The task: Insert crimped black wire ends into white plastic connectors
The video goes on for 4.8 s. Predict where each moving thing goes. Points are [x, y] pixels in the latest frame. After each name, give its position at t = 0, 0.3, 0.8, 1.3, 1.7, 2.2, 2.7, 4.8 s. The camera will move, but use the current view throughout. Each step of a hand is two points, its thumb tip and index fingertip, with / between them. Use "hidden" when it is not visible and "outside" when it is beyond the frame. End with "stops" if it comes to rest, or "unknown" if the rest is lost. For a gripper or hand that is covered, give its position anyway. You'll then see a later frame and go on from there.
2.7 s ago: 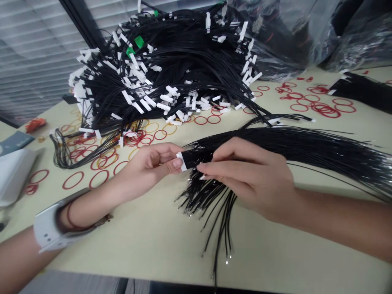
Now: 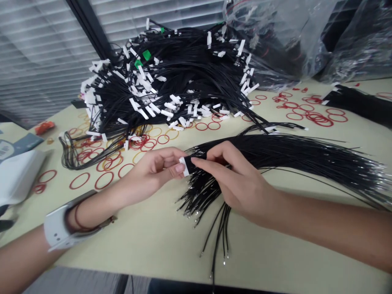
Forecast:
black wire harness with white connector: [189, 164] [191, 167] [194, 173] [204, 145] [235, 102] [250, 87] [258, 76] hidden
bundle of loose crimped black wires: [282, 150] [282, 150] [282, 150] [282, 150] [282, 150] [297, 155] [281, 153] hidden
left hand: [188, 167]/[193, 165] [189, 169]/[195, 168] [192, 176]/[195, 175] [195, 154]/[197, 145] [229, 153]/[218, 145] [250, 131]/[238, 133] [219, 150]/[212, 151] unknown
right hand: [210, 168]/[193, 166] [212, 170]/[196, 159] [209, 179]/[196, 175] [204, 161]/[200, 145] [226, 126]/[223, 119] [239, 111]/[259, 107] [243, 94]/[265, 96] unknown

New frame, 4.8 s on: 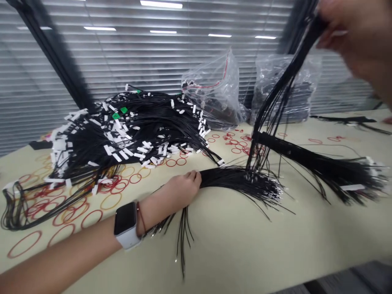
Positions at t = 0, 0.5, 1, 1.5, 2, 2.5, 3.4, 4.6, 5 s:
black wire harness with white connector: hidden hidden hidden hidden [194, 129] [195, 156] [154, 177] [151, 179] [154, 184]
bundle of loose crimped black wires: hidden hidden [225, 178] [217, 181] [214, 183] [214, 183] [216, 183] stops
small bunch of black wires with white connectors: hidden hidden hidden [217, 144] [210, 125] [209, 154] [197, 160] stops

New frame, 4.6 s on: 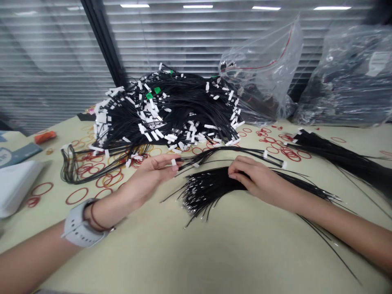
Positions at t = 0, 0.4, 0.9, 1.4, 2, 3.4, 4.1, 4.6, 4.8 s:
black wire harness with white connector: [182, 162] [184, 166] [187, 174] [187, 172] [187, 174] [190, 176] stops
left hand: [180, 167]/[182, 157] [183, 172]/[185, 163] [185, 179]/[190, 172] [186, 176]/[190, 169] [188, 179]/[192, 171] [191, 182]/[196, 173] [192, 184]/[198, 178] [192, 183]/[199, 172] [193, 183]/[201, 175]
right hand: [234, 172]/[232, 178] [216, 182]/[212, 186] [221, 198]/[210, 203] [205, 179]/[203, 183] [199, 173]/[200, 179] [200, 176]/[200, 182] [200, 180]/[199, 185] [199, 178]/[195, 177] [199, 180]/[194, 173]

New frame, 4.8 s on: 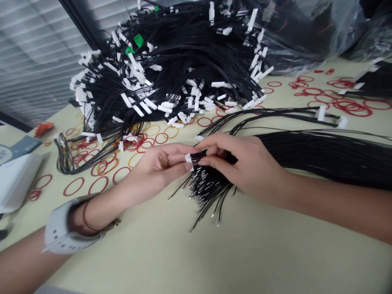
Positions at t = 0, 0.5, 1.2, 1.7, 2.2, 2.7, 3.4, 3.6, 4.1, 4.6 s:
black wire harness with white connector: [195, 158] [195, 158] [194, 160] [194, 158] [194, 159] [194, 160] [194, 156] [193, 153] [190, 152] [188, 152]
left hand: [196, 165]/[207, 152] [196, 166]/[207, 154] [197, 165]/[207, 151] [195, 164]/[203, 151] [194, 164]/[202, 152] [196, 167]/[207, 152] [194, 161]/[198, 150] [191, 159]/[196, 147] [187, 158]/[193, 147] [187, 157]/[194, 147]
right hand: [204, 159]/[197, 151] [203, 158]/[200, 152] [208, 154]/[202, 159] [210, 155]/[205, 161] [212, 155]/[205, 161] [212, 156]/[205, 164] [223, 167]/[223, 177] [233, 167]/[233, 181] [216, 156]/[217, 163] [212, 152]/[214, 159]

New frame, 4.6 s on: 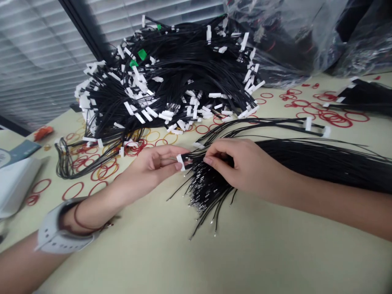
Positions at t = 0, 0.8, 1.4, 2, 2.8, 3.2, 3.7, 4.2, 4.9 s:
black wire harness with white connector: [187, 158] [188, 162] [189, 164] [190, 166] [191, 166] [192, 168] [194, 170] [193, 167] [194, 167]
left hand: [186, 164]/[193, 154] [187, 166]/[193, 156] [189, 169]/[197, 160] [190, 171]/[199, 163] [190, 173]/[198, 163] [193, 173]/[200, 163] [194, 174]/[203, 161] stops
right hand: [209, 159]/[211, 166] [211, 166]/[212, 173] [209, 167]/[209, 173] [209, 168]/[208, 175] [208, 169]/[207, 175] [205, 170]/[205, 176] [206, 169]/[206, 175] [206, 171]/[206, 176] [202, 170]/[205, 176]

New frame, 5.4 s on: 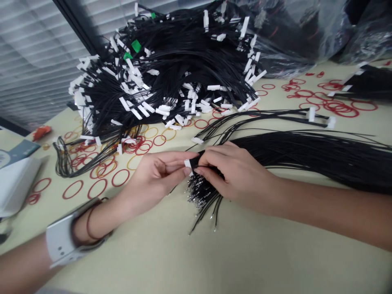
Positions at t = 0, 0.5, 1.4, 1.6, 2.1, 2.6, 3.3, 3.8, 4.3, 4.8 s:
black wire harness with white connector: [193, 164] [187, 156] [188, 157] [188, 158] [190, 161] [191, 161] [190, 164] [190, 167] [192, 164] [193, 164]
left hand: [194, 169]/[201, 157] [185, 160]/[190, 147] [185, 163]/[191, 151] [187, 164]/[194, 153] [188, 166]/[196, 155] [188, 167]/[195, 154] [192, 169]/[198, 156] stops
right hand: [200, 169]/[204, 173] [210, 160]/[208, 167] [204, 159]/[205, 164] [210, 160]/[211, 166] [208, 163]/[209, 170] [208, 165]/[208, 174] [205, 168]/[205, 177] [203, 171]/[199, 177] [205, 167]/[202, 174] [206, 165]/[204, 171]

